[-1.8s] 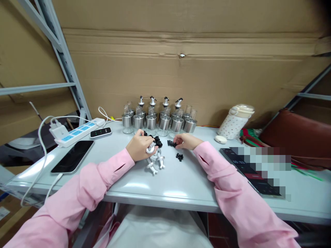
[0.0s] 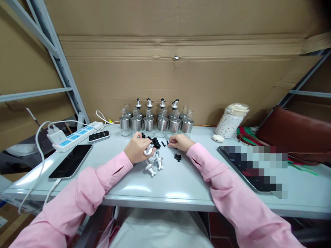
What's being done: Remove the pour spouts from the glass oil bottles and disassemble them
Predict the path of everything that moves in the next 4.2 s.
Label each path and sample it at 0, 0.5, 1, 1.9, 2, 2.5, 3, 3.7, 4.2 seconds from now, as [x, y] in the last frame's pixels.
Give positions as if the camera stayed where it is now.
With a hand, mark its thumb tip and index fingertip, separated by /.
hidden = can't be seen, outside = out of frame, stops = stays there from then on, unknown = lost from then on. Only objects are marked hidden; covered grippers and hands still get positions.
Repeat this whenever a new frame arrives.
left hand: [155, 148]/[150, 148] [159, 156]/[145, 153] [156, 163]/[150, 155] [160, 161]/[148, 155] [160, 160]/[149, 154] stops
right hand: [169, 146]/[171, 145] [167, 132]/[170, 136] [154, 145]/[150, 142] [153, 145]/[155, 149] [153, 144]/[156, 150] [167, 134]/[166, 136] [177, 151]/[179, 151] [173, 153]/[178, 153] [172, 158]/[174, 155]

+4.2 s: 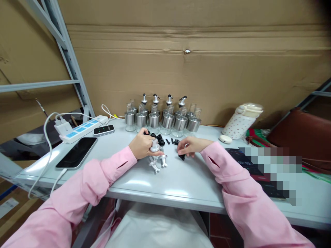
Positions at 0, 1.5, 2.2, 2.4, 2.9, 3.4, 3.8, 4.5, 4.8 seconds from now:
silver pour spout: [155, 147] [155, 138] [161, 140] [161, 140] [160, 133] [156, 127] [150, 129] [151, 127] [141, 141]
left hand: [164, 155]/[153, 149] [162, 142]/[159, 129] [161, 146]/[155, 138] [163, 148]/[154, 141] [160, 138]/[150, 136] [152, 122]/[145, 140] [149, 122]/[139, 136] [146, 122]/[145, 131] [143, 134]/[142, 138]
right hand: [177, 156]/[179, 153] [157, 128]/[158, 139] [156, 131]/[167, 141] [156, 133]/[166, 142] [158, 124]/[170, 136] [162, 123]/[162, 135] [157, 130]/[154, 127] [162, 127]/[158, 125] [168, 126]/[164, 122]

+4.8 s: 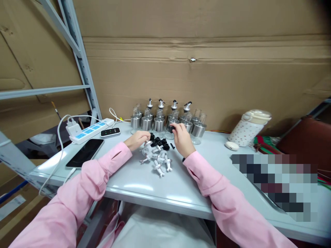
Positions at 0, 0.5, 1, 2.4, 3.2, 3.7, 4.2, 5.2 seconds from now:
black rubber spout stopper: [171, 129] [165, 139] [160, 141] hidden hidden hidden hidden hidden
glass oil bottle with steel sleeve: [184, 118] [184, 118] [184, 118] [184, 119] [186, 133] [190, 155] [178, 157] [171, 162]
silver pour spout: [187, 107] [187, 107] [187, 107] [188, 107] [190, 114] [194, 125] [186, 134] [179, 135]
black spout lever: hidden hidden hidden [188, 103] [190, 110] [193, 119] [188, 128] [179, 130]
small black spout cap: [190, 103] [190, 103] [190, 103] hidden hidden hidden [193, 124] [185, 125]
left hand: [149, 137]/[148, 142] [151, 146]/[151, 150] [152, 148]/[153, 153] [153, 147]/[155, 150] [153, 144]/[155, 147] [163, 151]/[165, 146] [163, 172]/[165, 160] [175, 172]/[171, 151]
right hand: [174, 130]/[169, 126] [167, 139]/[161, 137] [164, 141]/[159, 140] [193, 105]/[189, 101] unknown

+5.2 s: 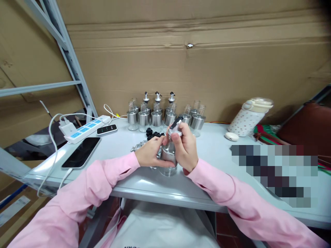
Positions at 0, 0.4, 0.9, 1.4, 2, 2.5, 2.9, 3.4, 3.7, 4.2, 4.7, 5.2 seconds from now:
glass oil bottle with steel sleeve: [169, 157] [170, 157] [172, 156] [170, 156] [193, 121] [186, 123] [183, 121] stops
silver pour spout: [175, 130] [179, 125] [194, 125] [185, 138] [214, 112] [200, 117] [193, 116] [187, 125] [208, 116] [203, 120] [173, 135] [161, 147]
black spout lever: [175, 123] [183, 119] [194, 120] [180, 138] [212, 108] [196, 114] [190, 114] [185, 123] [205, 114] [202, 118] [172, 135] [162, 146]
small black spout cap: [180, 118] [190, 117] [201, 115] [179, 132] [216, 105] hidden hidden hidden hidden hidden hidden hidden
left hand: [174, 167]/[169, 146] [175, 168]/[171, 145] [175, 169]/[173, 145] [174, 167]/[172, 141] [166, 147]/[167, 138] [166, 148]/[167, 139] [166, 148]/[167, 139] [166, 149]/[167, 140] [166, 148]/[167, 140] [167, 148]/[167, 140] [166, 147]/[164, 137] [165, 151]/[160, 151]
right hand: [174, 132]/[170, 131] [184, 125]/[175, 126] [182, 122]/[189, 124] [170, 144]/[176, 142] [202, 109]/[206, 110] [196, 116]/[193, 112] [189, 118]/[189, 108] [188, 127]/[182, 122] [201, 115]/[208, 106] [196, 120]/[201, 111] [165, 133]/[166, 135] [156, 143]/[156, 144]

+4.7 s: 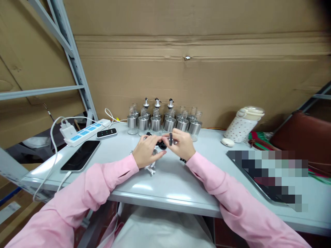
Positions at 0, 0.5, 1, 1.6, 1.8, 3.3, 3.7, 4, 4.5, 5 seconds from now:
silver pour spout: [172, 140] [160, 151] [161, 159] [153, 153] [153, 153] [156, 157] stops
black spout lever: [171, 139] [161, 150] [163, 152] [184, 142] [184, 141] [187, 149] [186, 147] [186, 147] [183, 149] [185, 150]
left hand: [165, 152]/[163, 142] [164, 155]/[159, 155] [168, 165]/[157, 167] [165, 162]/[154, 159] [162, 163]/[153, 159] [164, 167]/[155, 160] stops
right hand: [164, 138]/[165, 139] [156, 147]/[155, 148] [153, 157]/[165, 151] [180, 135]/[190, 143] [183, 138]/[190, 146] [192, 149]/[190, 150] [191, 145]/[188, 147] [187, 144]/[185, 145] [184, 150]/[187, 150] [186, 149]/[188, 148]

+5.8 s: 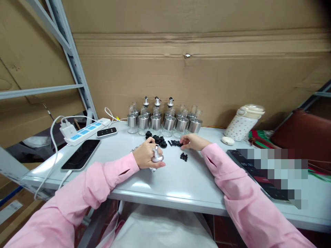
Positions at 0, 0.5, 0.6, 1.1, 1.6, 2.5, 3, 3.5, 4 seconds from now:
right hand: [181, 149]/[181, 145] [179, 146]/[181, 144] [177, 146]/[179, 143] [171, 146]/[173, 146] [173, 145]/[176, 146] [157, 143]/[164, 152] [175, 143]/[176, 143] [191, 153]/[193, 152] [193, 158]/[192, 156]

